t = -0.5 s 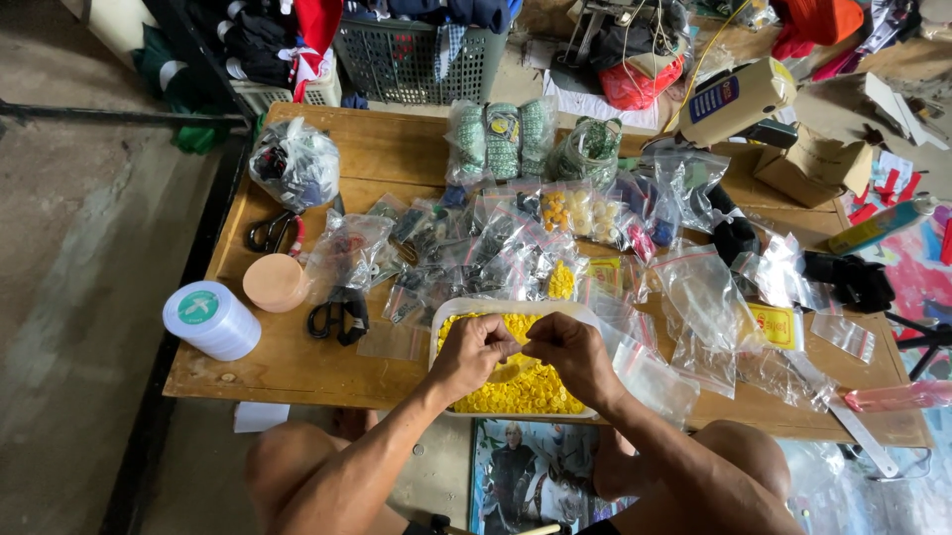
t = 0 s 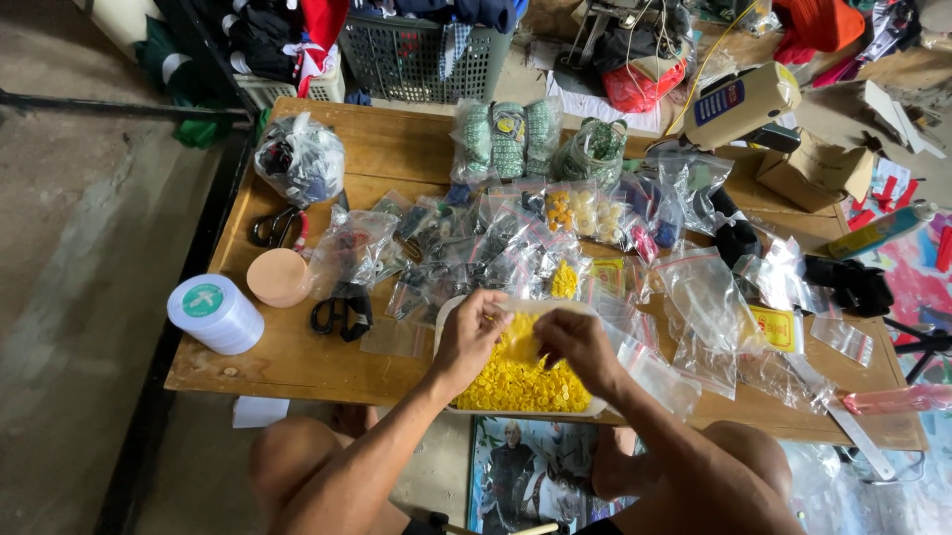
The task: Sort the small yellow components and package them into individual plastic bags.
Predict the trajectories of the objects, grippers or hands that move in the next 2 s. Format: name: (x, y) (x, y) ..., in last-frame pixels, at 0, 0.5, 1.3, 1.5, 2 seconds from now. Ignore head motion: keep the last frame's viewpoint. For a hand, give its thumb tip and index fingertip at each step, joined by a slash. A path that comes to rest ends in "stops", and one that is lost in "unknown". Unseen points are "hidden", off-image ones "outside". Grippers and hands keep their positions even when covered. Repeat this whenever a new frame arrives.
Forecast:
small clear bag of yellow components: (518, 334) (556, 284) stops
right hand: (541, 324)/(536, 332) (600, 267)/(599, 265) (621, 330)/(628, 325) (621, 347)/(632, 336) (633, 312)/(628, 311)

